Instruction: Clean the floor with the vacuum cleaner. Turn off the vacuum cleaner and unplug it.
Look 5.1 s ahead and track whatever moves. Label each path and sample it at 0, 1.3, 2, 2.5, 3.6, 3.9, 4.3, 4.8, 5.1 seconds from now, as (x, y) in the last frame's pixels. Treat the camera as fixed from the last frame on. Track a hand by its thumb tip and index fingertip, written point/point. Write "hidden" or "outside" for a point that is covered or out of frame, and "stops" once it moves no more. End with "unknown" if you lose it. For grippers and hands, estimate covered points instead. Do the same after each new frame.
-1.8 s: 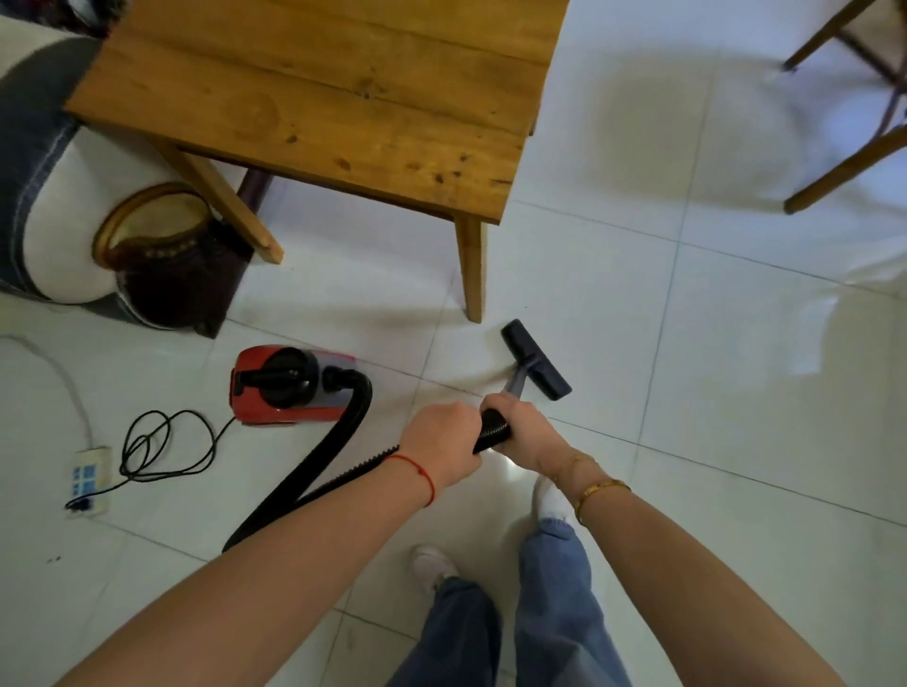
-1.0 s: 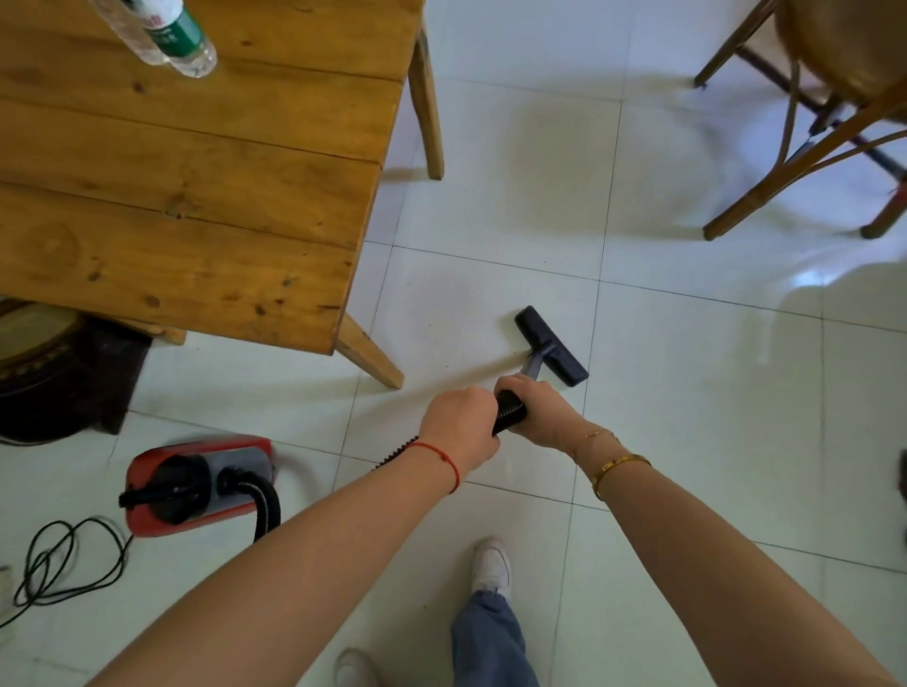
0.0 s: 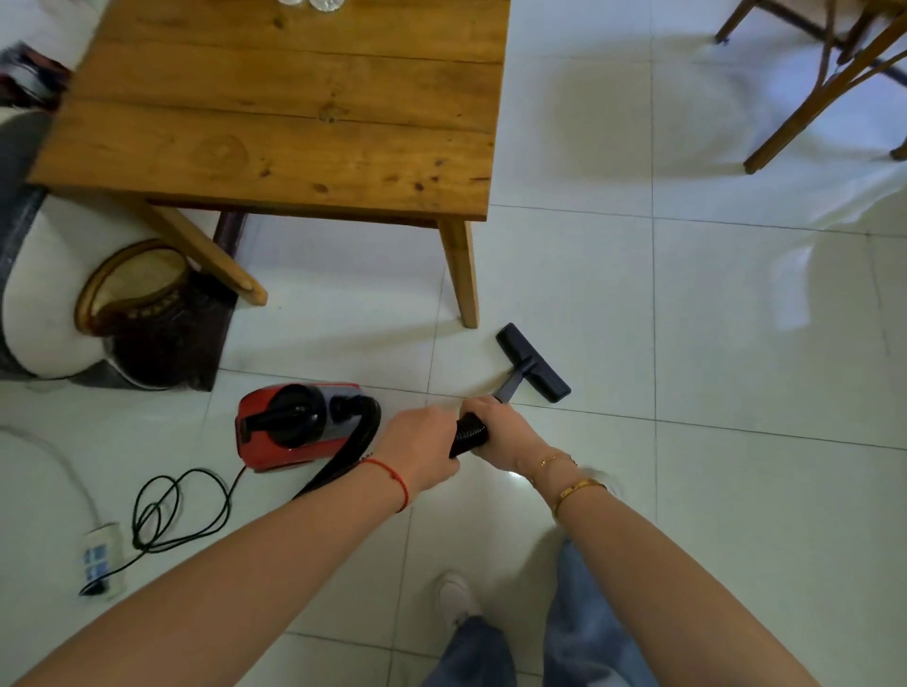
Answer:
black vacuum hose with wand and floor nozzle: (472, 428) (645, 380) (589, 366) (392, 413) (290, 390) (307, 379) (317, 362) (297, 366) (312, 348)
left hand: (452, 446)/(448, 436) (627, 383)/(621, 372) (566, 366)/(562, 357) (357, 416)/(361, 406) (96, 394)/(69, 384) (126, 407)/(111, 415) (214, 421)/(203, 417) (262, 381)/(246, 370) (260, 386)/(264, 376)
right hand: (469, 438)/(464, 425) (633, 390)/(631, 377) (581, 379)/(578, 371) (393, 427)/(389, 413) (299, 411)/(300, 386) (297, 392)/(301, 372) (288, 367)/(311, 353) (285, 380)/(303, 324) (303, 364)/(303, 325)

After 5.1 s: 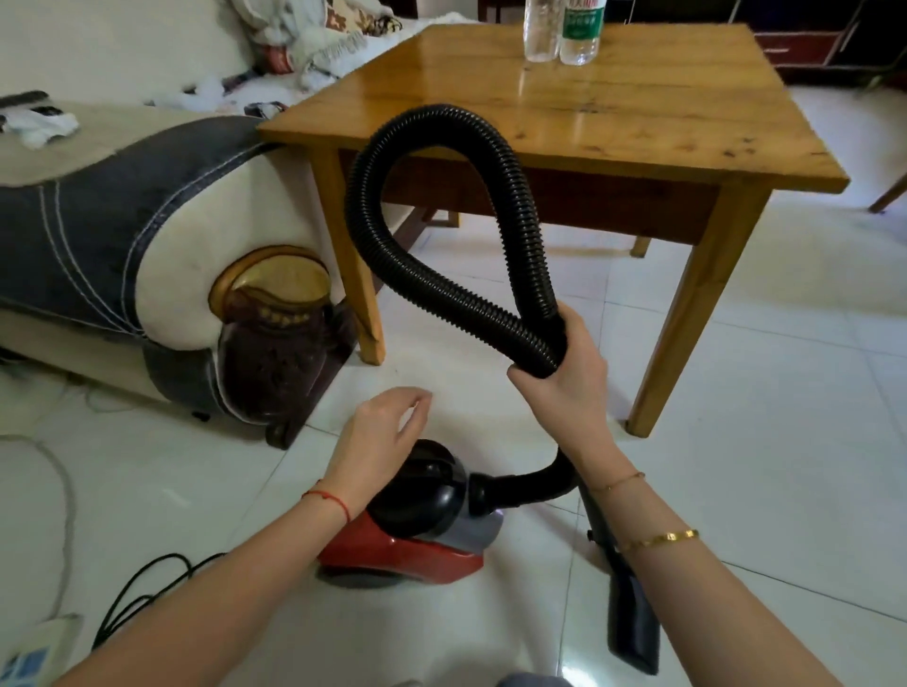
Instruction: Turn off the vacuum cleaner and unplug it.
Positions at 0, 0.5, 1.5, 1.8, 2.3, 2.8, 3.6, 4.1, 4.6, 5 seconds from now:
red and black vacuum cleaner body: (414, 517) (414, 517) (414, 517) (404, 516) (395, 509) (320, 465) (317, 457) (317, 455) (323, 437) (323, 437)
black vacuum hose with wand and floor nozzle: (541, 343) (525, 322) (477, 320) (473, 327) (447, 317) (333, 239) (290, 232) (299, 252) (334, 286) (334, 286)
left hand: (427, 402)/(430, 394) (346, 490)/(351, 469) (334, 518)/(342, 481) (381, 488)/(367, 441) (370, 469)/(373, 446) (283, 423)/(278, 404) (274, 411)/(265, 396) (268, 409)/(254, 376) (180, 469)/(162, 440) (30, 630)/(5, 599)
right hand: (516, 369)/(540, 304) (511, 351)/(525, 296) (460, 352)/(461, 297) (458, 355)/(455, 298) (430, 344)/(419, 294) (308, 258)/(297, 213) (258, 257)/(269, 193) (226, 284)/(275, 200) (125, 314)/(121, 236) (41, 516)/(43, 489)

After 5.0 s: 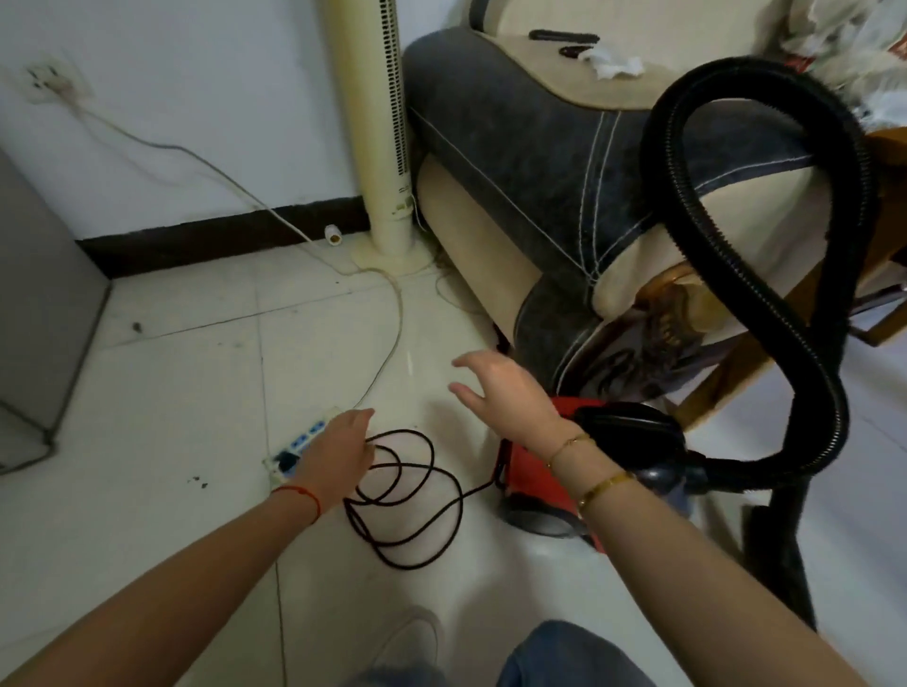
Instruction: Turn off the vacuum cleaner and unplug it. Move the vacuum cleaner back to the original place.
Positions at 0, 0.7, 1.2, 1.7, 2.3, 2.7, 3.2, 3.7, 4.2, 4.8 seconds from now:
red and black vacuum cleaner body: (602, 465) (602, 465) (602, 465) (602, 465) (602, 465) (602, 465) (602, 465) (602, 465) (585, 478) (586, 477)
black vacuum hose with wand and floor nozzle: (815, 361) (815, 361) (815, 361) (815, 361) (815, 361) (815, 361) (815, 361) (815, 361) (815, 361) (824, 387)
black power cord with plug: (404, 496) (384, 503) (395, 497) (386, 493) (394, 502) (406, 501) (430, 495) (479, 420) (566, 372) (582, 387)
left hand: (370, 442)/(370, 406) (284, 473)/(259, 445) (286, 472)/(260, 444) (285, 474)/(261, 444) (352, 491)/(337, 494) (362, 489)/(359, 497) (444, 467)/(424, 473) (496, 396)/(496, 395) (628, 390)/(614, 384) (634, 442)/(631, 411)
right hand: (450, 382)/(455, 358) (282, 448)/(307, 457) (279, 450)/(285, 450) (296, 411)/(301, 420) (384, 448)/(394, 460) (409, 460)/(422, 471) (422, 438)/(429, 456) (523, 376)/(515, 393) (709, 346)/(739, 354) (747, 400)/(846, 356)

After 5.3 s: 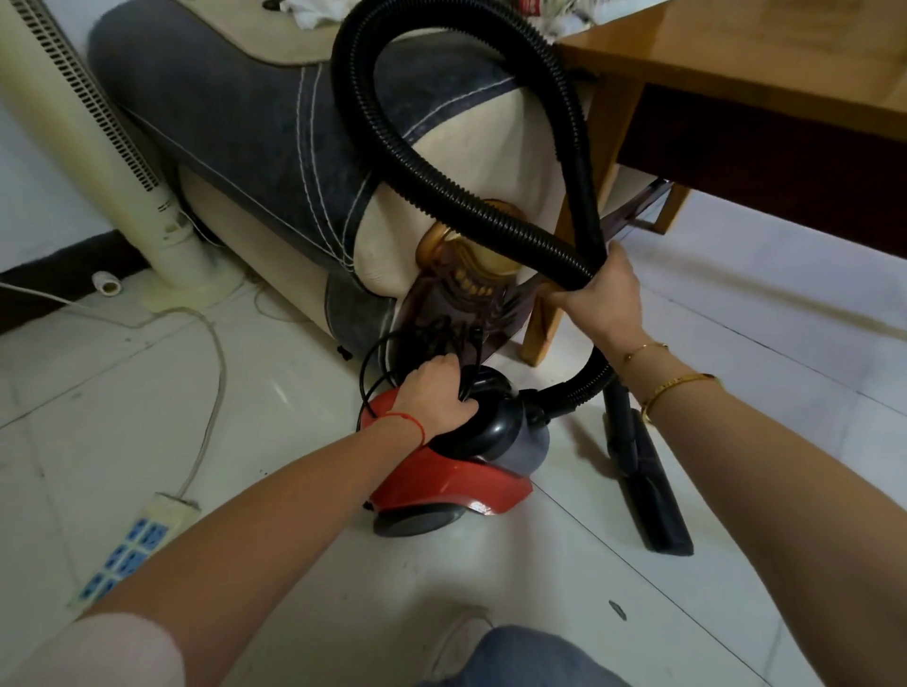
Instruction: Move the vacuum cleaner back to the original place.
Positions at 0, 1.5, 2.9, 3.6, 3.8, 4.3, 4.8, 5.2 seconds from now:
red and black vacuum cleaner body: (456, 450) (393, 469) hidden hidden hidden hidden hidden hidden
black vacuum hose with wand and floor nozzle: (584, 269) outside hidden hidden hidden hidden hidden hidden
black power cord with plug: (411, 361) (256, 98) hidden hidden hidden hidden hidden hidden
left hand: (471, 397)/(452, 377) (384, 153)/(345, 135) unknown
right hand: (543, 287)/(594, 246) outside unknown

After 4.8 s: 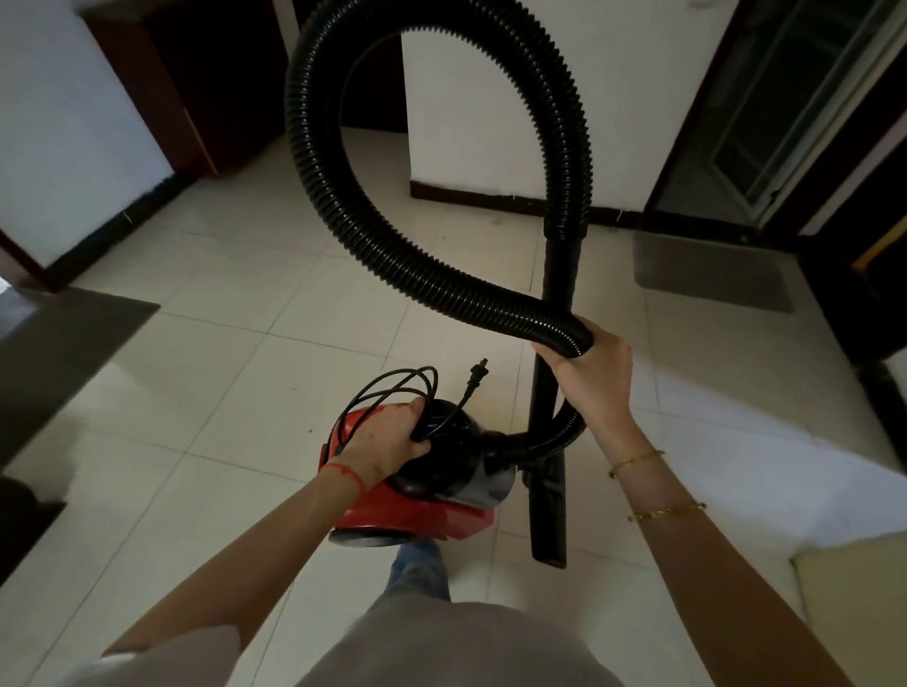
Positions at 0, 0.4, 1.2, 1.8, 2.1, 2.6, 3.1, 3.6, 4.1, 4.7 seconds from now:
red and black vacuum cleaner body: (422, 475) (396, 303) (428, 151) (435, 100) (448, 91) (465, 117) (466, 173) (469, 188) (468, 189) (466, 181)
black vacuum hose with wand and floor nozzle: (560, 329) (501, 191) (493, 70) (492, 42) (500, 39) (507, 79) (502, 145) (501, 157) (498, 160) (492, 156)
black power cord with plug: (394, 392) (382, 251) (415, 124) (430, 80) (444, 73) (461, 106) (464, 164) (468, 174) (468, 174) (448, 176)
left hand: (427, 438)/(423, 410) (406, 280)/(405, 262) (433, 138)/(431, 130) (443, 91)/(443, 85) (454, 84)/(455, 79) (469, 113)/(469, 109) (470, 169)/(471, 166) (473, 182)/(474, 177) (475, 185)/(471, 180) (470, 174)/(467, 169)
right hand: (533, 334)/(544, 327) (481, 198)/(494, 184) (481, 75)/(489, 70) (484, 48)/(489, 41) (493, 43)/(498, 38) (502, 82)/(507, 76) (498, 147)/(503, 142) (498, 159)/(503, 152) (487, 162)/(505, 151) (481, 159)/(495, 144)

